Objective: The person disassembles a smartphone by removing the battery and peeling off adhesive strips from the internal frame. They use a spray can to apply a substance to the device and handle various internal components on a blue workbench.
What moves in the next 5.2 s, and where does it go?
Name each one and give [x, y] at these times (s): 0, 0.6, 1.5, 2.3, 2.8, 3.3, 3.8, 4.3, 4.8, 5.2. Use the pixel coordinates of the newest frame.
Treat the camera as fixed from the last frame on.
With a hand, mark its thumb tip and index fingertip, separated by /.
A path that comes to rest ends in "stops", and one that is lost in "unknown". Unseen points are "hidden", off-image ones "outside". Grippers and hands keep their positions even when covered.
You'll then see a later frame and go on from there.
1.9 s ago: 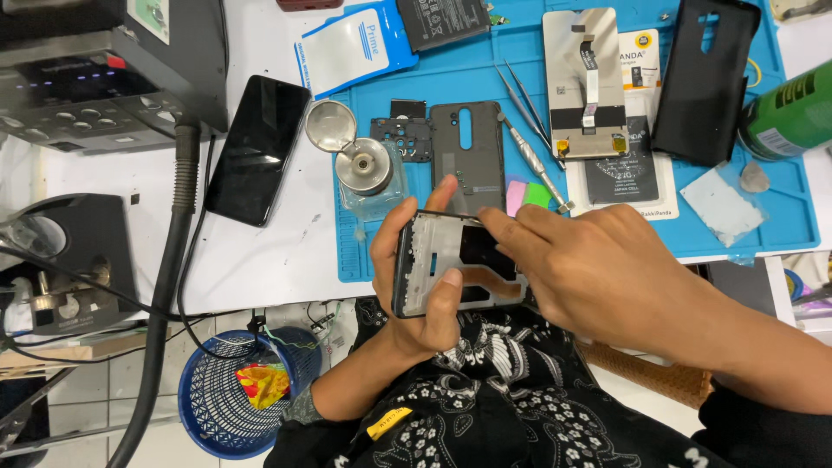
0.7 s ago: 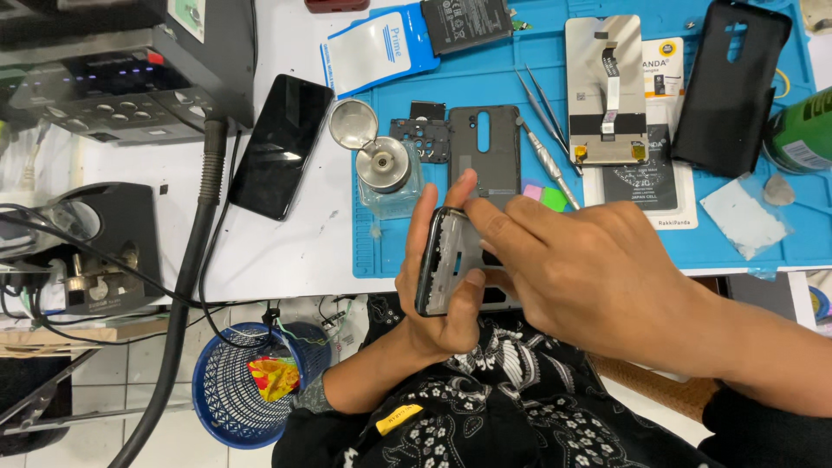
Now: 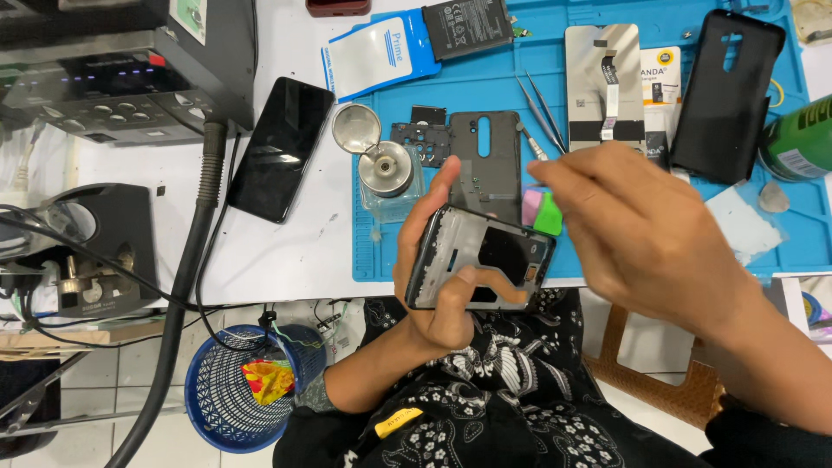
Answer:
smartphone internal frame with orange flex cable: [478, 261] [505, 275] [510, 275] [495, 273] [496, 270] [523, 288] [536, 293] [528, 290] [521, 283] [522, 270]
red-handled precision screwdriver: hidden hidden hidden [594, 252] [618, 257] [629, 253] [642, 248] [643, 249] [634, 250] [648, 241]
left hand: [464, 274]/[441, 197] [475, 281]/[476, 178] [488, 280]/[489, 179] [471, 273]/[469, 181] [476, 274]/[482, 177] [497, 275]/[515, 182] [522, 285]/[543, 196] [520, 297]/[550, 206] [521, 289]/[548, 209] [520, 281]/[543, 197]
right hand: [575, 198]/[542, 178] [645, 249]/[682, 258] [550, 266]/[565, 276] [536, 265]/[536, 261] [567, 255]/[549, 244] [560, 248]/[551, 242] [582, 229]/[569, 242] [557, 245]/[555, 244] [560, 255]/[546, 246] [566, 239]/[556, 231]

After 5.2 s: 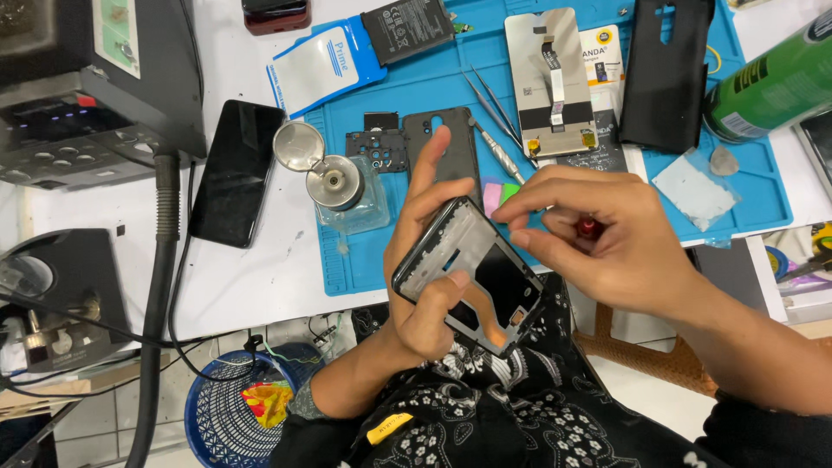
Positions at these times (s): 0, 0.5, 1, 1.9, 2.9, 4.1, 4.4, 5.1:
smartphone internal frame with orange flex cable: [468, 274] [475, 271] [447, 268] [462, 262] [448, 237] [447, 240] [451, 230] [449, 223]
red-handled precision screwdriver: [588, 229] [581, 227] [553, 240] [555, 223] [540, 208] [591, 210] [528, 238] hidden
left hand: [467, 286]/[479, 199] [466, 275]/[474, 198] [433, 272]/[435, 189] [446, 271]/[429, 197] [434, 252]/[423, 168] [426, 253]/[474, 260] [438, 243]/[422, 173] [435, 235]/[414, 163]
right hand: [512, 236]/[502, 229] [500, 229]/[504, 223] [502, 231]/[475, 217] [504, 220]/[483, 209] [486, 219]/[484, 200] [594, 233]/[576, 187] [542, 256]/[517, 217] [534, 261]/[505, 212]

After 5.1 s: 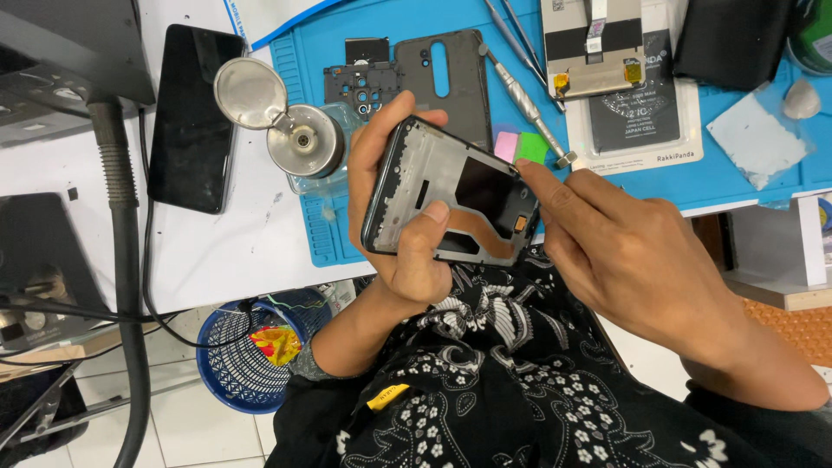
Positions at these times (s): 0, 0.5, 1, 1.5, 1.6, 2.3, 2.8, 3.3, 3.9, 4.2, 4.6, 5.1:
smartphone internal frame with orange flex cable: [452, 195] [452, 196] [445, 201] [443, 199] [442, 199] [442, 202] [450, 203] [446, 213] [468, 252] [465, 291] [463, 267] [465, 240]
red-handled precision screwdriver: hidden hidden hidden hidden hidden hidden hidden hidden [605, 143] [595, 158] [582, 177] [570, 196]
left hand: [433, 213]/[405, 111] [434, 213]/[406, 113] [435, 217]/[412, 109] [433, 214]/[411, 112] [433, 215]/[411, 110] [439, 216]/[416, 111] [441, 216]/[413, 111] [443, 223]/[417, 117] [440, 255]/[435, 91] [440, 271]/[482, 108] [448, 241]/[519, 140] [447, 227]/[481, 193]
right hand: [553, 230]/[522, 170] [548, 236]/[517, 164] [531, 220]/[496, 153] [530, 220]/[491, 151] [527, 219]/[489, 151] [517, 209]/[477, 145] [521, 216]/[483, 146] [496, 206]/[454, 130] [551, 147]/[536, 126] [593, 157]/[551, 162] [601, 218]/[584, 132] [569, 215]/[540, 159]

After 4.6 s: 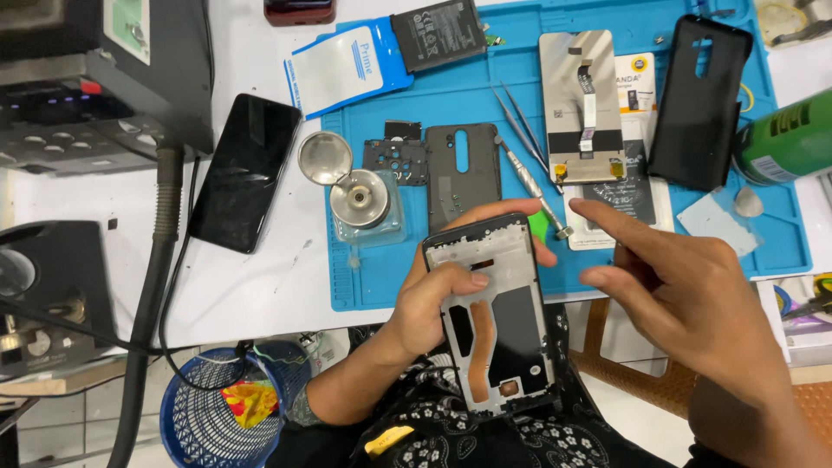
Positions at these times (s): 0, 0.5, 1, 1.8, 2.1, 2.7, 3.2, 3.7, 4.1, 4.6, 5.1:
smartphone internal frame with orange flex cable: [489, 313] [481, 294] [488, 292] [508, 305] [510, 298] [518, 309] [509, 317] [508, 324] [500, 314] [494, 323] [495, 327]
red-handled precision screwdriver: [585, 248] [573, 263] [532, 225] hidden hidden hidden hidden [551, 245] [550, 239] [528, 247] [515, 256]
left hand: [480, 289]/[536, 215] [467, 282]/[497, 255] [497, 281]/[544, 205] [507, 309]/[553, 217] [511, 307]/[550, 213] [516, 319]/[565, 226] [511, 310]/[568, 226] [513, 300]/[577, 230] [505, 292]/[566, 210] [493, 292]/[501, 275] [501, 299]/[508, 289]
right hand: [597, 283]/[582, 213] [571, 279]/[549, 231] [561, 277]/[536, 217] [580, 300]/[550, 222] [577, 304]/[547, 222] [592, 307]/[558, 229] [583, 348]/[557, 228] [606, 290]/[563, 233] [596, 317]/[563, 220] [594, 324]/[543, 237] [597, 312]/[538, 240]

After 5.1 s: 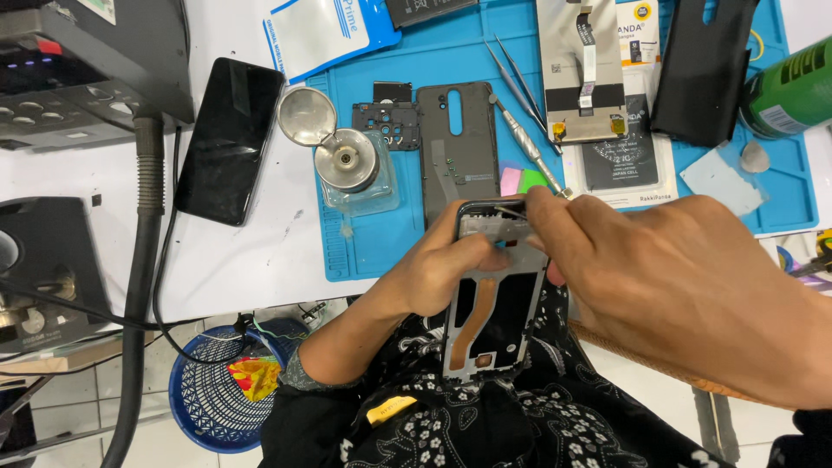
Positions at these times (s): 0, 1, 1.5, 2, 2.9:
smartphone internal frame with orange flex cable: [495, 289] [489, 288] [486, 296] [491, 312] [507, 250]
red-handled precision screwdriver: [515, 214] [502, 205] [605, 172] [657, 193] [758, 235]
left hand: [501, 260]/[508, 249] [501, 252]/[495, 257] [498, 269]/[537, 245] [506, 285]/[580, 269] [445, 118]/[595, 152]
right hand: [600, 269]/[539, 195] [576, 263]/[513, 186] [583, 205]/[525, 180] [617, 241]/[668, 198] [663, 213]/[662, 140]

